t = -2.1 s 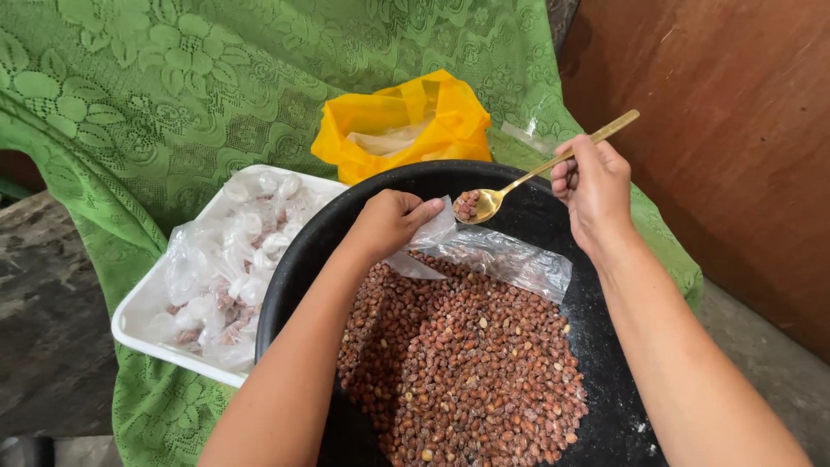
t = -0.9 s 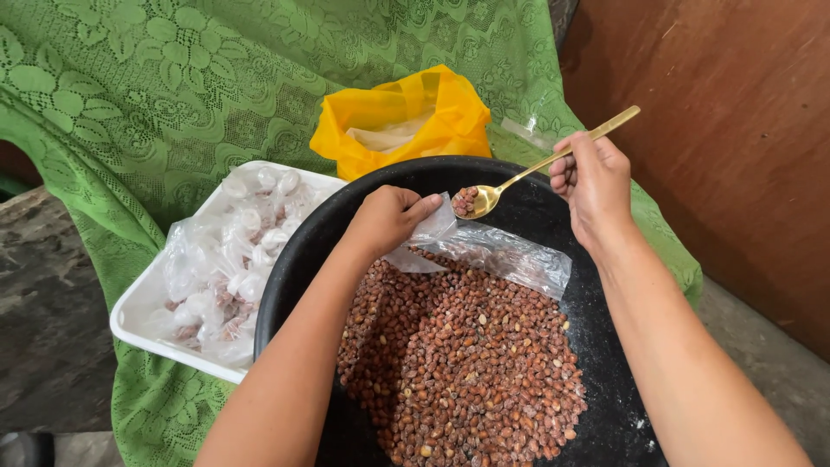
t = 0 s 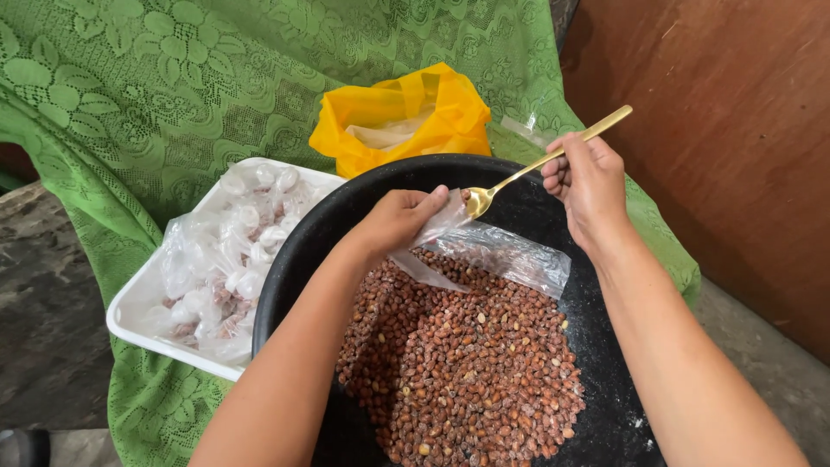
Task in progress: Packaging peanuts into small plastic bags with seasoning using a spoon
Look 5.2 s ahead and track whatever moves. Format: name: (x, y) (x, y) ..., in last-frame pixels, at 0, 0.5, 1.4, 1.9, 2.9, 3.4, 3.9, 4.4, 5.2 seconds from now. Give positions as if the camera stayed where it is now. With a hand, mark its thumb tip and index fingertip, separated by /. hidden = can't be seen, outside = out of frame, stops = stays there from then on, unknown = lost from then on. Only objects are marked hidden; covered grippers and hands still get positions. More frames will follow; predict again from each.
long gold spoon: (537, 165) (576, 135) (479, 241) (545, 171) (532, 155) (515, 248) (461, 315) stops
small clear plastic bag: (428, 236) (433, 223) (397, 247) (414, 248) (428, 238) (440, 210) (440, 211) (470, 183) (455, 224)
left hand: (453, 195)/(450, 224) (433, 167)/(444, 198) (431, 179)/(425, 213) (434, 220)/(431, 234) (441, 191)/(449, 218) (428, 150)/(437, 159) (451, 138)/(468, 138) (456, 183)/(453, 208) (462, 239)/(446, 233)
right hand: (567, 141)/(551, 147) (632, 120)/(597, 123) (490, 195)/(487, 214) (577, 135)/(564, 144) (564, 121)/(540, 137) (515, 195)/(497, 194) (473, 182)/(472, 130) (555, 138)/(572, 102) (486, 196)/(486, 213)

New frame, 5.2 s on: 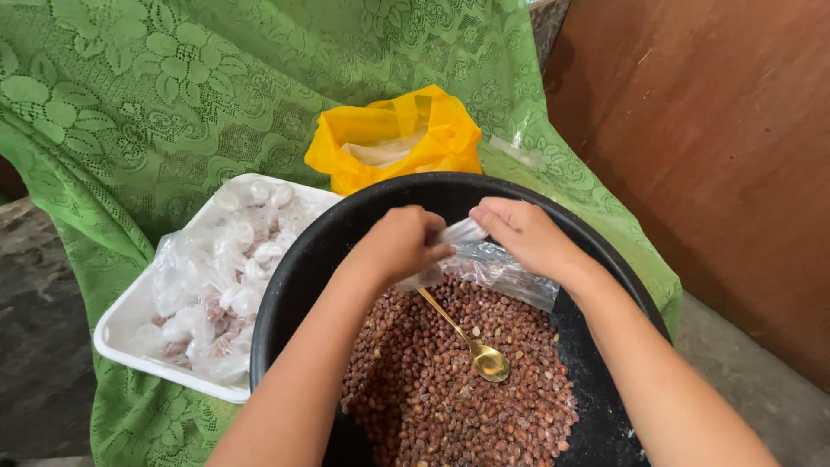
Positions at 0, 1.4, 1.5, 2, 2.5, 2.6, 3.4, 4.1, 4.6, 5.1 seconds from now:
long gold spoon: (462, 332) (462, 332) (462, 332) (462, 332) (462, 332) (462, 332) (462, 332) (462, 332) (462, 332) (466, 282)
small clear plastic bag: (447, 240) (463, 204) (464, 206) (447, 211) (174, 271) (182, 281) hidden hidden hidden hidden
small clear plastic bag: (493, 270) (493, 270) (493, 270) (493, 270) (493, 270) (493, 270) (424, 266) (413, 250) (375, 256) (362, 250)
left hand: (454, 254)/(439, 248) (477, 211)/(473, 208) (477, 218)/(475, 220) (454, 203)/(456, 213) (176, 277)/(157, 302) (176, 318)/(185, 317) (455, 258)/(445, 242) (422, 277)/(407, 253) (400, 197)/(403, 201) (407, 194)/(407, 208)
right hand: (478, 213)/(478, 229) (478, 212)/(480, 208) (480, 211)/(481, 210) (453, 212)/(452, 212) (482, 203)/(476, 193) (480, 218)/(479, 213) (469, 248)/(454, 228) (490, 221)/(489, 195) (455, 261)/(449, 249) (450, 275)/(442, 264)

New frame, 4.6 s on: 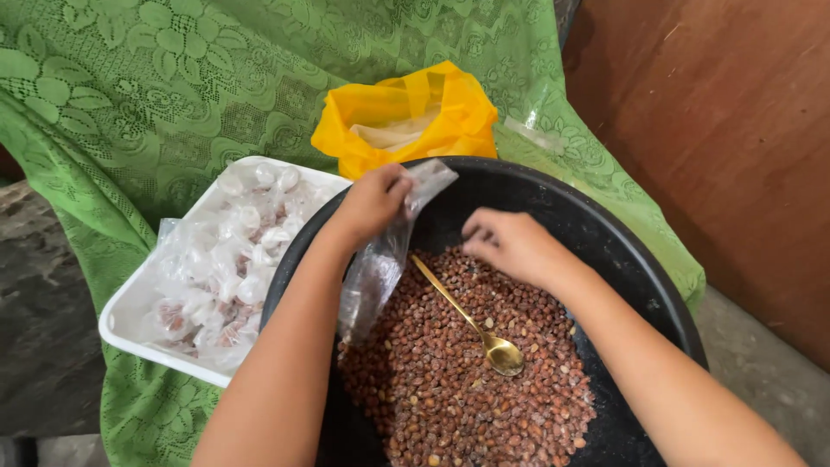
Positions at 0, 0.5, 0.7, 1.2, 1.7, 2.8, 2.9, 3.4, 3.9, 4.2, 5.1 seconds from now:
long gold spoon: (467, 318) (482, 274) (489, 238) (480, 240) (532, 188) (528, 158) (528, 156) (531, 153) (564, 141) (561, 143) (558, 151)
small clear plastic bag: (385, 246) (383, 243) (376, 241) (396, 243) (397, 239) (417, 239) (421, 238) (419, 235) (420, 222) (423, 225) (425, 230)
left hand: (410, 182)/(413, 185) (418, 179)/(417, 193) (406, 162)/(407, 189) (417, 179)/(417, 207) (421, 185)/(422, 214) (436, 165)/(446, 200) (438, 170)/(451, 194) (429, 168)/(450, 192) (414, 158)/(449, 176) (422, 167)/(449, 183) (428, 173)/(447, 197)
right hand: (467, 250)/(461, 237) (461, 264)/(452, 252) (502, 189)/(500, 200) (498, 208)/(485, 220) (586, 138)/(564, 152) (585, 120)/(558, 133) (585, 120)/(559, 133) (598, 123)/(578, 132) (634, 118)/(616, 124) (635, 111)/(611, 125) (624, 113)/(600, 128)

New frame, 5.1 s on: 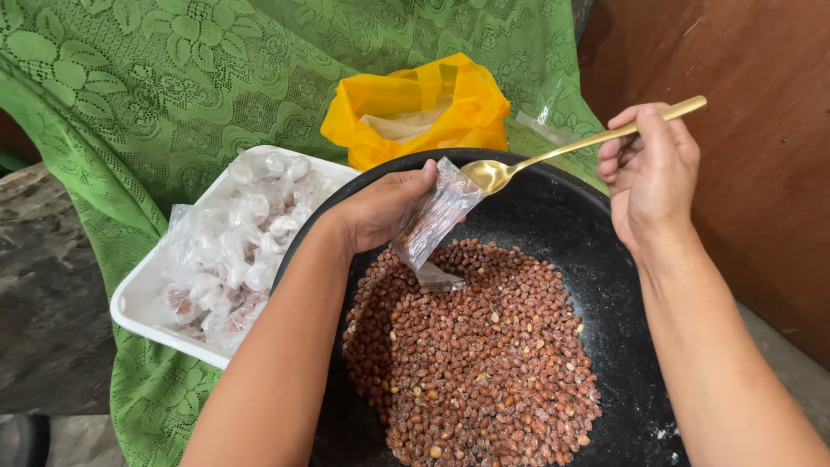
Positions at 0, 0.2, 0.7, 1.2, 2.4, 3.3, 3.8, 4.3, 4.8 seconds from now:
long gold spoon: (573, 145) (565, 138) (504, 267) (473, 311) stops
small clear plastic bag: (433, 223) (435, 220) (446, 173) (473, 202) (458, 208) (466, 197) (488, 189) (254, 256) hidden
left hand: (438, 166)/(456, 191) (435, 163)/(464, 181) (415, 112)/(464, 113) (493, 152)/(512, 117) (456, 205)/(453, 200) (479, 192)/(484, 179) (511, 198)/(508, 204) (281, 228)/(259, 228) (380, 116)/(381, 116)
right hand: (644, 108)/(618, 123) (646, 109)/(614, 119) (504, 212)/(494, 238) (491, 180)/(488, 161) (505, 199)/(498, 232) (468, 213)/(484, 199) (506, 190)/(501, 188) (454, 269)/(453, 264) (450, 307)/(447, 296)

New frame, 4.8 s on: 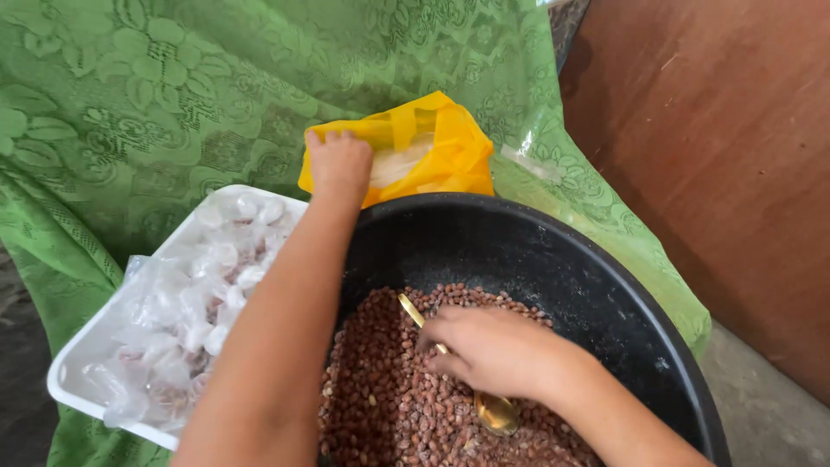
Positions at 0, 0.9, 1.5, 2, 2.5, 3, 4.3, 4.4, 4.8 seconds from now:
long gold spoon: (453, 361) (453, 361) (453, 361) (453, 361) (453, 361) (472, 294) (535, 215) (535, 215) (535, 232)
small clear plastic bag: hidden (466, 236) (451, 201) (502, 305) (407, 223) (361, 291) (356, 316) (359, 314) (378, 319)
left hand: (358, 154)/(359, 153) (397, 245)/(398, 231) (349, 179)/(349, 178) (481, 249)/(475, 195) (394, 165)/(406, 168) (411, 206)/(414, 224) (419, 228)/(417, 255) (421, 227)/(422, 258) (421, 212)/(441, 249)
right hand: (428, 370)/(426, 354) (537, 223)/(539, 215) (556, 216)/(554, 213) (475, 275)/(477, 267) (441, 331)/(445, 318) (461, 270)/(467, 277) (562, 184)/(543, 199) (559, 184)/(538, 200) (543, 204)/(518, 218)

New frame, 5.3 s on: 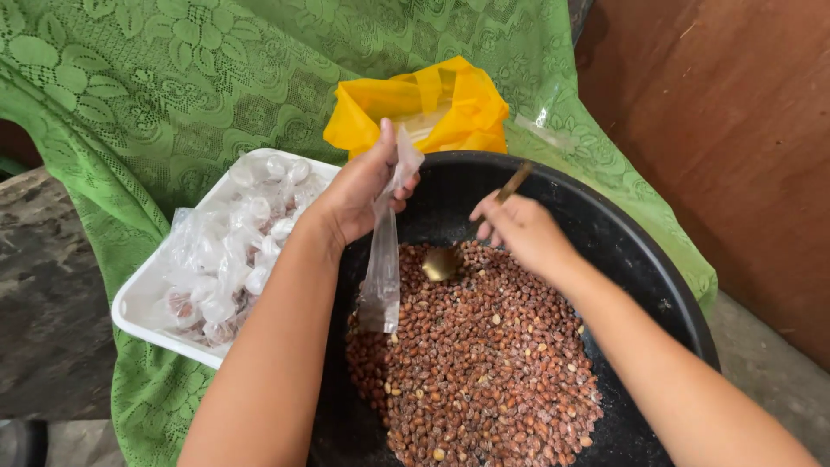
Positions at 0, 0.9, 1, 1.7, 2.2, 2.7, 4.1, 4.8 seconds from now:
long gold spoon: (477, 223) (554, 164) (553, 163) (512, 240) (469, 307) stops
small clear plastic bag: (385, 231) (379, 270) (380, 268) (409, 239) (485, 203) (526, 179) (473, 195) (494, 199)
left hand: (388, 114)/(419, 162) (431, 175)/(435, 210) (436, 178)/(439, 213) (427, 136)/(437, 147) (495, 163)/(496, 157) (511, 201)/(507, 231) (483, 185)/(486, 169) (501, 188)/(500, 188)
right hand: (483, 197)/(477, 227) (589, 137)/(565, 150) (585, 136)/(560, 151) (517, 197)/(502, 212) (487, 186)/(505, 144) (620, 107)/(642, 99) (480, 203)/(499, 180) (516, 177)/(517, 169)

